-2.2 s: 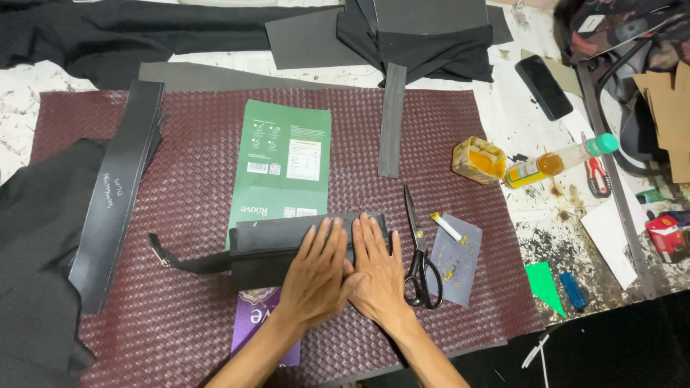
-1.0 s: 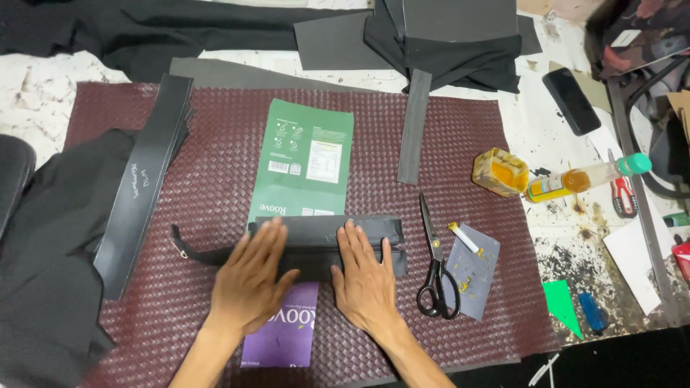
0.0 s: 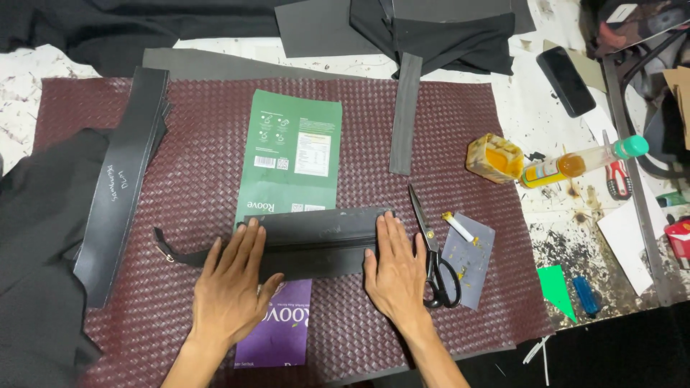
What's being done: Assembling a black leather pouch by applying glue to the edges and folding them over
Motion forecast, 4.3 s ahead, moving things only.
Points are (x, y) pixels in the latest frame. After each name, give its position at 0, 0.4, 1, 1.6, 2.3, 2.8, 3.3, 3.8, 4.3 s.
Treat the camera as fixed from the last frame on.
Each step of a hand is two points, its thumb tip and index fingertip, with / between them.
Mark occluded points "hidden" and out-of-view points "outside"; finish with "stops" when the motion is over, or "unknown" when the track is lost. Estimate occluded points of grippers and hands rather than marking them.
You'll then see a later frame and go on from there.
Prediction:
black leather zippered pouch panel: (317, 244) (316, 243) (315, 242) (316, 245) (312, 261) (317, 276) (279, 248) (277, 237) (280, 246)
left hand: (281, 274)/(262, 228) (306, 280)/(282, 235) (276, 269)/(256, 229) (249, 250)/(233, 224) (243, 264)/(223, 215) (232, 279)/(215, 228) (291, 251)/(308, 232) (302, 280)/(317, 247) (312, 301)/(331, 277)
right hand: (370, 250)/(381, 217) (356, 257)/(352, 215) (359, 246)/(381, 213) (360, 250)/(393, 215) (386, 241)/(392, 226) (408, 259)/(414, 244) (364, 289)/(377, 259) (320, 295)/(328, 257) (353, 293)/(357, 275)

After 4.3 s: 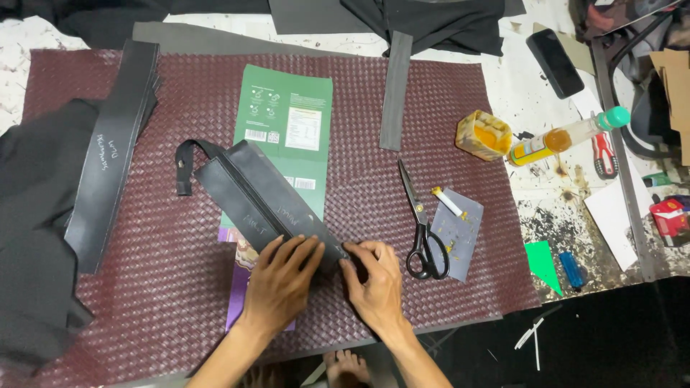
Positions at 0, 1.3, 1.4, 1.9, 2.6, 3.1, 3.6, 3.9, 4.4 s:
left hand: (303, 268)/(322, 245) (303, 271)/(326, 251) (304, 270)/(326, 251) (306, 262)/(326, 244) (308, 258)/(326, 242) (309, 239)/(323, 235) (317, 247)/(325, 243) stops
right hand: (343, 261)/(347, 244) (336, 256)/(339, 250) (336, 256)/(338, 250) (335, 250)/(341, 246) (334, 252)/(340, 245) (336, 250)/(338, 253) (341, 243)/(342, 241) (338, 246)/(338, 242) (333, 248)/(339, 242)

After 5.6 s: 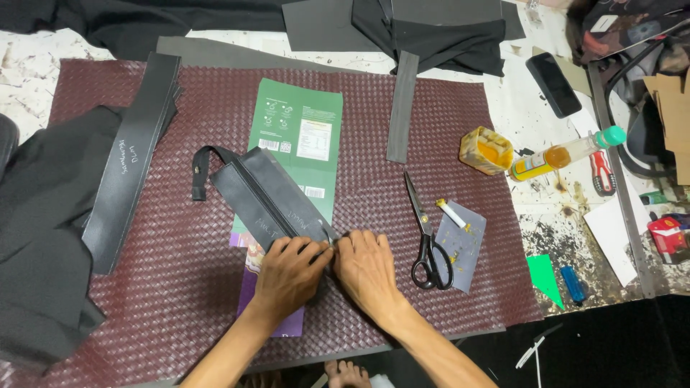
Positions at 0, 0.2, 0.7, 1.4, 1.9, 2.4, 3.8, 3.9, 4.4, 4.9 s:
left hand: (324, 257)/(330, 250) (322, 256)/(330, 249) (321, 255)/(329, 250) (323, 254)/(332, 247) (324, 254)/(332, 247) (322, 256)/(329, 248) (261, 186)/(229, 158) (251, 193)/(215, 180) (296, 246)/(312, 218) (330, 237)/(335, 206)
right hand: (339, 255)/(346, 255) (342, 258)/(348, 255) (338, 255)/(346, 251) (344, 256)/(346, 247) (342, 254)/(337, 232) (390, 219)/(383, 210) (378, 272)/(375, 267) (380, 270)/(383, 271) (356, 241)/(352, 225) (341, 241)/(353, 206)

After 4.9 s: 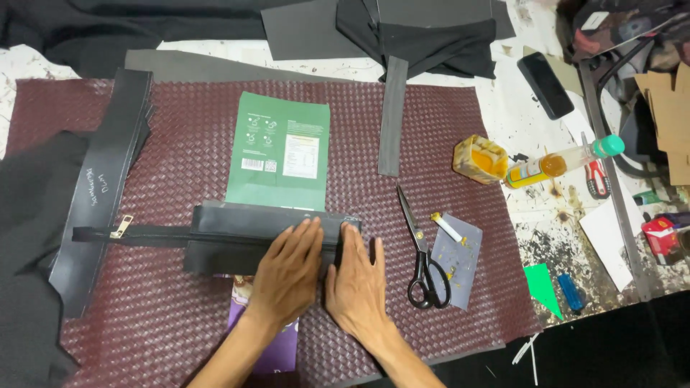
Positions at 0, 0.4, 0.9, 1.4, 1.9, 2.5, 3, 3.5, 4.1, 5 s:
black leather zippered pouch panel: (272, 240) (279, 236) (279, 235) (275, 233) (281, 241) (303, 241) (304, 244) (304, 245) (287, 272) (292, 319)
left hand: (322, 260)/(325, 226) (333, 255)/(338, 221) (289, 253)/(289, 213) (233, 244)/(212, 205) (249, 255)/(238, 215) (285, 262)/(281, 221) (258, 252)/(248, 212) (252, 245)/(229, 202) (235, 249)/(216, 215) (301, 324)/(287, 304)
right hand: (333, 263)/(345, 226) (339, 254)/(347, 219) (311, 253)/(322, 216) (294, 253)/(306, 214) (290, 267)/(295, 229) (286, 262)/(295, 220) (351, 257)/(373, 220) (374, 249)/(408, 217) (343, 283)/(345, 280) (324, 348)/(323, 340)

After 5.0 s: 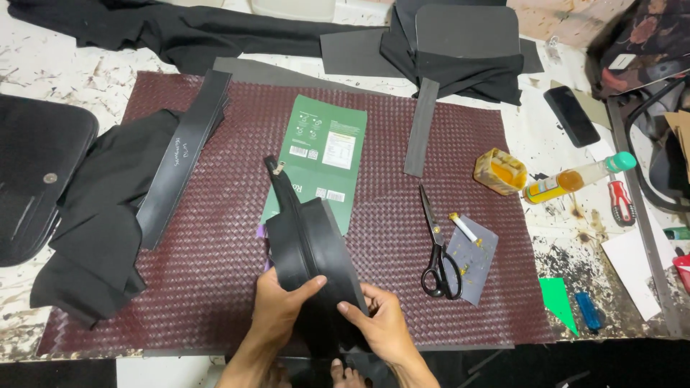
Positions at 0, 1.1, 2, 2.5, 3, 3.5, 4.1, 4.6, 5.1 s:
black leather zippered pouch panel: (315, 278) (321, 290) (310, 272) (321, 241) (309, 226) (314, 219) (317, 224) (321, 233) (321, 230)
left hand: (323, 278)/(313, 264) (320, 264)/(311, 251) (301, 232)/(278, 201) (251, 253)/(250, 243) (223, 269)/(226, 250) (320, 272)/(311, 249) (319, 301)/(303, 249) (313, 312)/(287, 262) (311, 231)/(284, 194)
right hand: (339, 305)/(339, 300) (332, 325)/(335, 296) (343, 324)/(350, 310) (385, 243)/(381, 233) (399, 260)/(394, 252) (361, 270)/(362, 257) (366, 266)/(368, 250) (341, 293)/(348, 267) (336, 307)/(353, 279)

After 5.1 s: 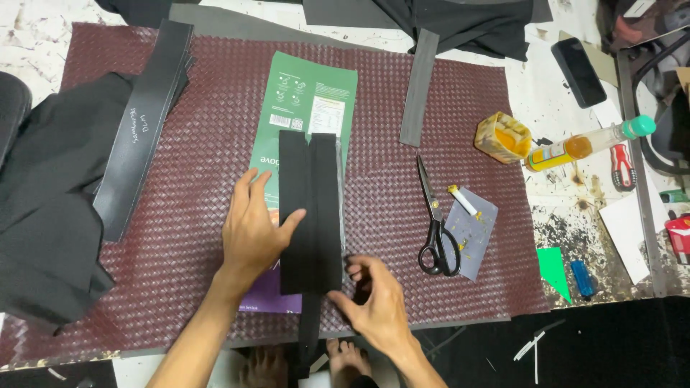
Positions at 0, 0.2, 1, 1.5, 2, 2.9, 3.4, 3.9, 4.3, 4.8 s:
black leather zippered pouch panel: (310, 212) (309, 214) (325, 230) (326, 239) (326, 237) (331, 211) stops
left hand: (300, 213)/(267, 174) (307, 160)/(291, 118) (270, 246)/(254, 243) (256, 235)/(250, 222) (255, 231)/(247, 219) (266, 175)/(258, 173) (266, 174)/(259, 174) (263, 175)/(263, 171) (273, 208)/(266, 190) (272, 207)/(253, 174)
right hand: (331, 295)/(349, 265) (300, 326)/(307, 293) (349, 217)/(344, 206) (291, 221)/(287, 210) (284, 223)/(280, 211) (286, 191)/(285, 173) (280, 180)/(280, 171) (295, 184)/(296, 176) (288, 187)/(293, 182) (272, 192)/(279, 185)

